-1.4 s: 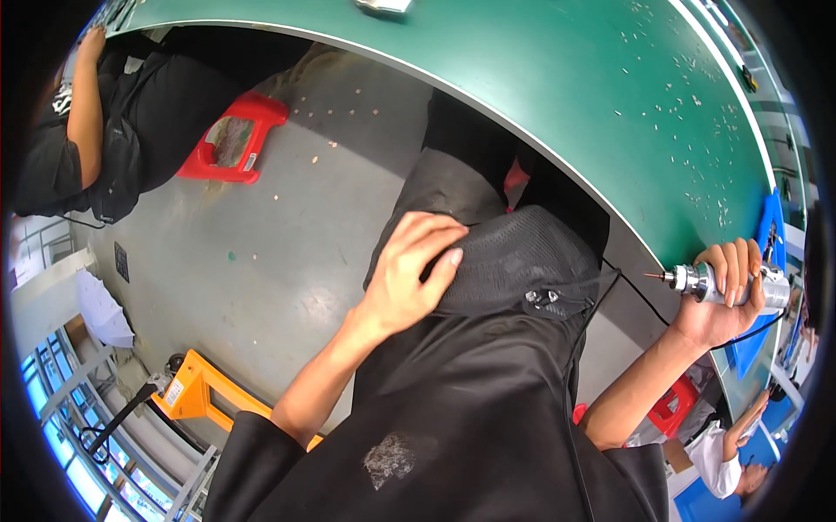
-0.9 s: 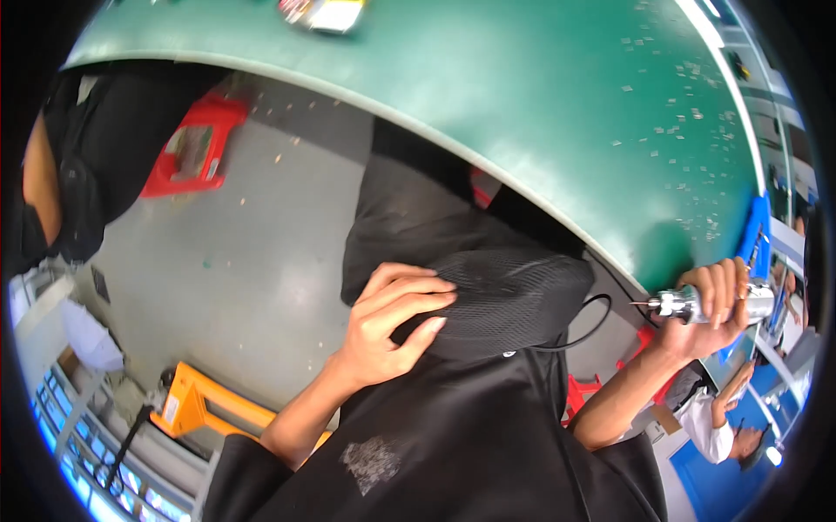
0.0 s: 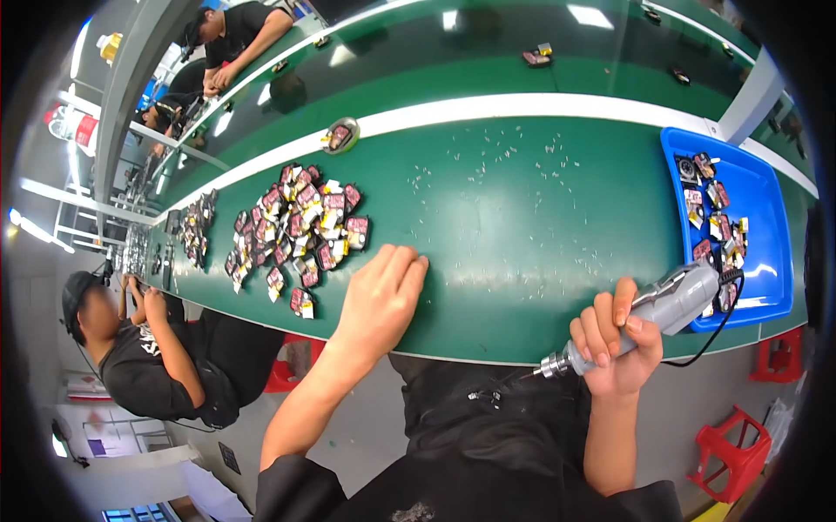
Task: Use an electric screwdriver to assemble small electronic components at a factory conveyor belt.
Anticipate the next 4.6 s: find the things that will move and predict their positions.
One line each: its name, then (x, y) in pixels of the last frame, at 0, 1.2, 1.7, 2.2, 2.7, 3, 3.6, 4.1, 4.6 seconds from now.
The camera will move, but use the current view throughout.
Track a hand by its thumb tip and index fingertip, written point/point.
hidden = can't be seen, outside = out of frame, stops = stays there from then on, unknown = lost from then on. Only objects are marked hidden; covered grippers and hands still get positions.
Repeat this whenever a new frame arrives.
gray electric screwdriver: (640, 325) (617, 289) (619, 268) (647, 278) (650, 314) (637, 312) (652, 317) (646, 319) (557, 380)
black electronic module with red board and battery: (537, 56) (537, 56) (537, 56) (537, 56) (474, 53) (475, 57) (483, 132) (490, 224) (491, 322)
tiny silver screw: hidden (485, 319) (494, 303) (511, 322) (524, 339) hidden hidden hidden hidden
left hand: (417, 272)/(420, 265) (469, 310)/(482, 322) (484, 313)/(484, 324) (531, 321)/(523, 313) (479, 76)/(454, 65) (457, 77)/(455, 60) (462, 173)/(483, 137) (489, 359)/(493, 321) (475, 349)/(488, 313)
right hand: (636, 320)/(627, 318) (667, 257)/(659, 252) (640, 265)/(632, 264) (661, 271)/(651, 270) (650, 302)/(641, 304) (612, 307)/(603, 313) (645, 305)/(641, 306) (640, 334)/(633, 326) (539, 382)/(536, 376)

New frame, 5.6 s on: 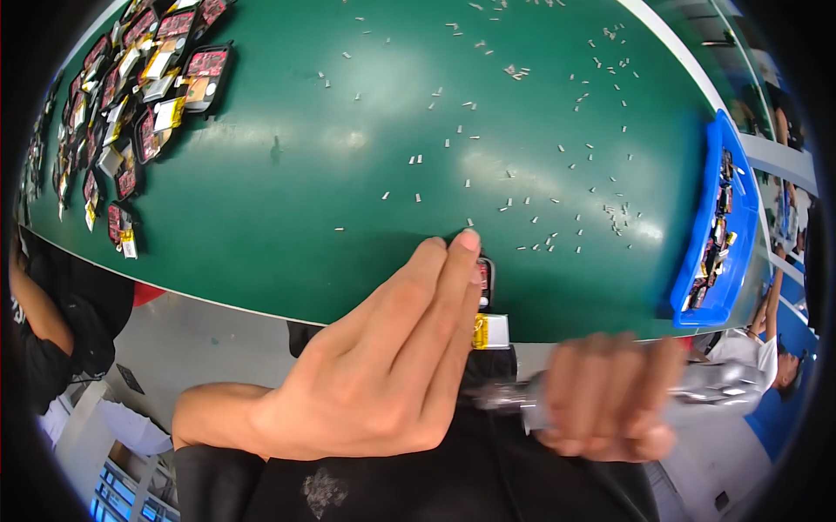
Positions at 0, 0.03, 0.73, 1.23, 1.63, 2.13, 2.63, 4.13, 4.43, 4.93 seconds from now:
gray electric screwdriver: (627, 394) (657, 401) (690, 313) (675, 314) (674, 362) (686, 313) (659, 318) (661, 327) (677, 350) (689, 370)
black electronic module with red board and battery: (482, 298) (495, 302) (487, 301) (488, 305) (482, 320) (52, 191) hidden hidden hidden hidden
tiny silver screw: hidden hidden hidden hidden hidden hidden hidden hidden (446, 313) (468, 374)
left hand: (445, 299)/(458, 278) (446, 301)/(458, 281) (441, 297)/(459, 276) (448, 297)/(461, 276) (437, 346)/(463, 284) (75, 197)/(67, 172) (292, 114)/(297, 64) (277, 161)/(274, 155) (426, 307)/(428, 302) (458, 371)/(451, 368)
right hand: (658, 445)/(648, 425) (686, 447)/(676, 429) (753, 355)/(751, 313) (723, 414)/(718, 349) (649, 465)/(676, 402) (707, 310)/(701, 300) (676, 307)/(664, 302) (676, 318)/(666, 311) (719, 342)/(710, 330) (754, 392)/(755, 357)

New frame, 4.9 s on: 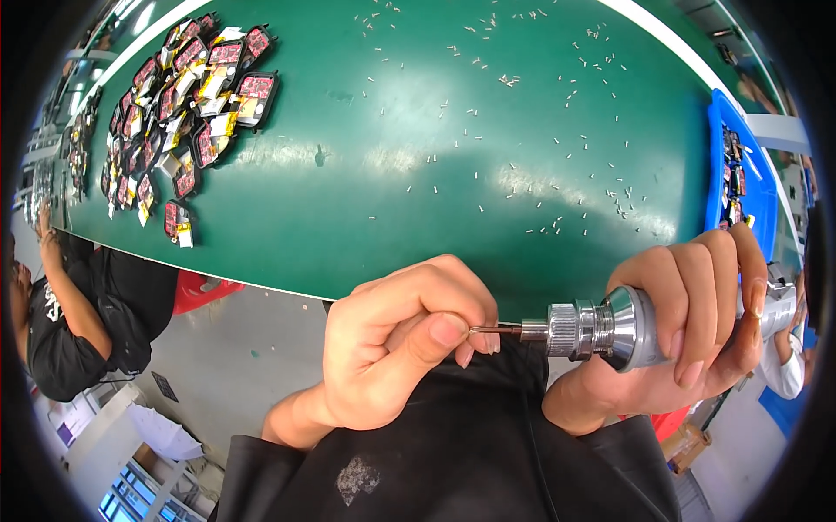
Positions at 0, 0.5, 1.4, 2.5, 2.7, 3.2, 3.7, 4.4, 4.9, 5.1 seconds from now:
gray electric screwdriver: (686, 320) (689, 310) (686, 317) (685, 277) (676, 275) (685, 282) (673, 273) (655, 307) (593, 354) (582, 353)
black electronic module with red board and battery: outside outside outside outside outside outside outside (477, 268) (491, 271) (503, 278)
tiny silver screw: (473, 329) (482, 323) (505, 327) (527, 289) (525, 294) (556, 302) (511, 290) hidden hidden hidden
left hand: (459, 315)/(462, 332) (471, 294)/(468, 344) (500, 319)/(494, 322) (353, 110)/(356, 113) outside outside outside (434, 303)/(463, 244) (447, 281)/(471, 250) (461, 295)/(481, 265)
right hand: (759, 332)/(755, 299) (754, 321)/(747, 292) (754, 315)/(748, 291) (715, 259)/(705, 253) (690, 261)/(679, 259) (688, 272)/(672, 266) (690, 258)/(676, 252) (695, 295)/(690, 284) (584, 359)/(574, 353) (540, 361)/(535, 340)

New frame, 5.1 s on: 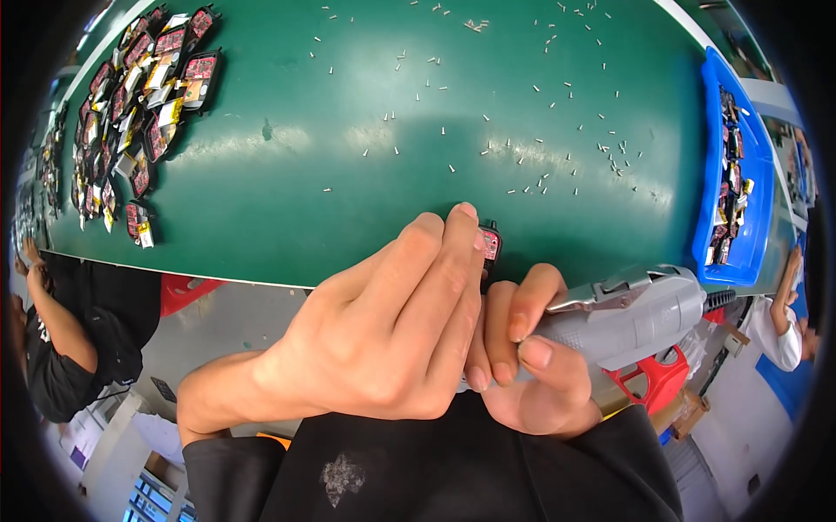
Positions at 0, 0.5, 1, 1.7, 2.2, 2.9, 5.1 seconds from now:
gray electric screwdriver: (581, 333) (593, 338) (711, 290) (686, 255) (682, 255) (718, 280) (699, 278)
black electronic module with red board and battery: (485, 248) (487, 254) (487, 261) (494, 254) (488, 262) (463, 245) hidden
tiny silver screw: hidden hidden (511, 262) (498, 249) hidden hidden hidden
left hand: (437, 271)/(456, 235) (447, 276)/(454, 241) (421, 268)/(446, 247) (440, 259)/(456, 244) (435, 266)/(452, 248) (426, 315)/(436, 255) (433, 296)/(436, 295)
right hand: (532, 344)/(525, 320) (574, 354)/(552, 338) (789, 344)/(783, 290) (760, 339)/(761, 272) (757, 328)/(754, 274) (733, 361)/(749, 332) (781, 282)/(770, 255)

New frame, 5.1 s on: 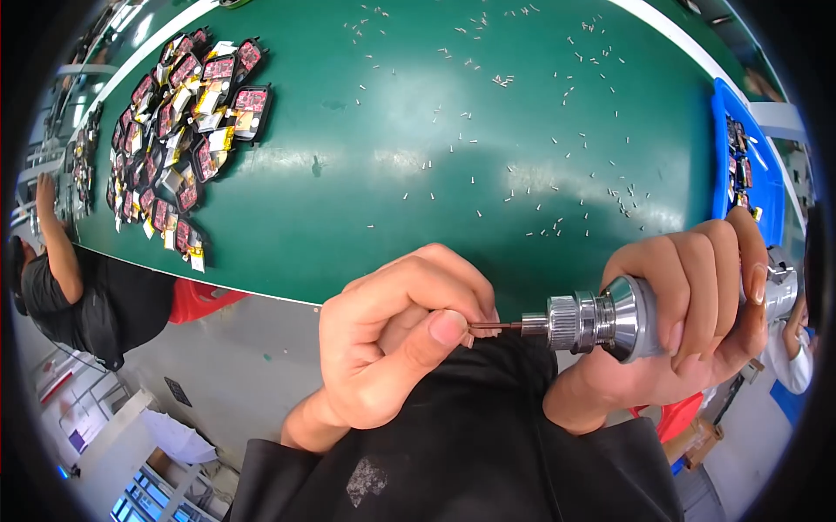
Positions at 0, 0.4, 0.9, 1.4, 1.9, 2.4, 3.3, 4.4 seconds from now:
gray electric screwdriver: (686, 313) (680, 312) (706, 278) (704, 296) (710, 292) (695, 293) (595, 361) (673, 279)
black electronic module with red board and battery: hidden hidden hidden hidden outside outside (523, 278) (505, 278)
tiny silver screw: (470, 325) (482, 315) (538, 299) (583, 285) (613, 297) hidden hidden (512, 274)
left hand: (461, 323)/(462, 322) (479, 311)/(466, 306) (524, 289)/(523, 289) outside outside (363, 47)/outside (459, 281)/(488, 256) (461, 284)/(475, 267)
right hand: (761, 315)/(753, 291) (754, 315)/(746, 284) (736, 268)/(724, 268) (710, 281)/(701, 272) (710, 285)/(696, 274) (702, 283)/(689, 276) (553, 369)/(550, 345) (753, 273)/(731, 253)

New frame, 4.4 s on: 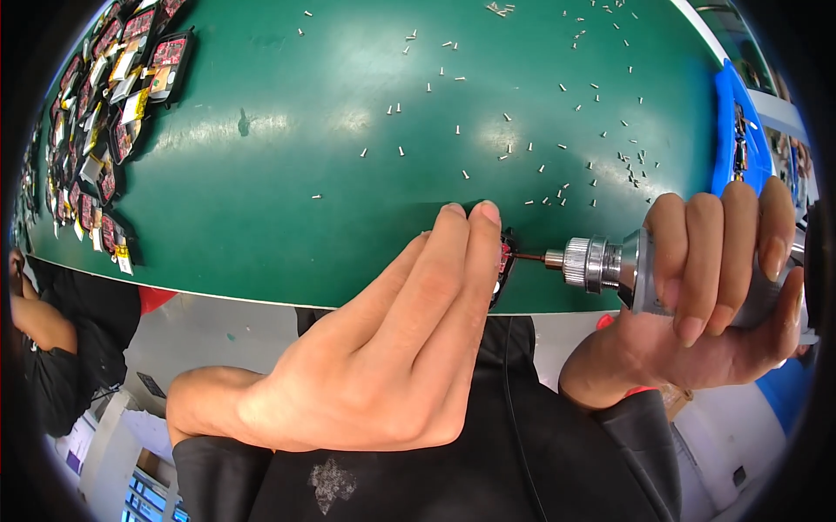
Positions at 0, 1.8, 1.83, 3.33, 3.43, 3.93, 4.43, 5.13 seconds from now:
gray electric screwdriver: (712, 277) (676, 285) (676, 284) (708, 322) (710, 317) (716, 296) (685, 272) (689, 273)
tiny silver screw: hidden hidden hidden (469, 342) (469, 341) (495, 314) (517, 290) (530, 289)
left hand: (439, 264)/(458, 244) (298, 215)/(311, 177) (302, 216)/(318, 180) (451, 331)/(463, 341) (455, 330)/(457, 341) (545, 310)/(543, 289) unknown
right hand: (798, 291)/(774, 259) (705, 282)/(688, 273) (707, 281)/(689, 272) (784, 335)/(774, 302) unknown

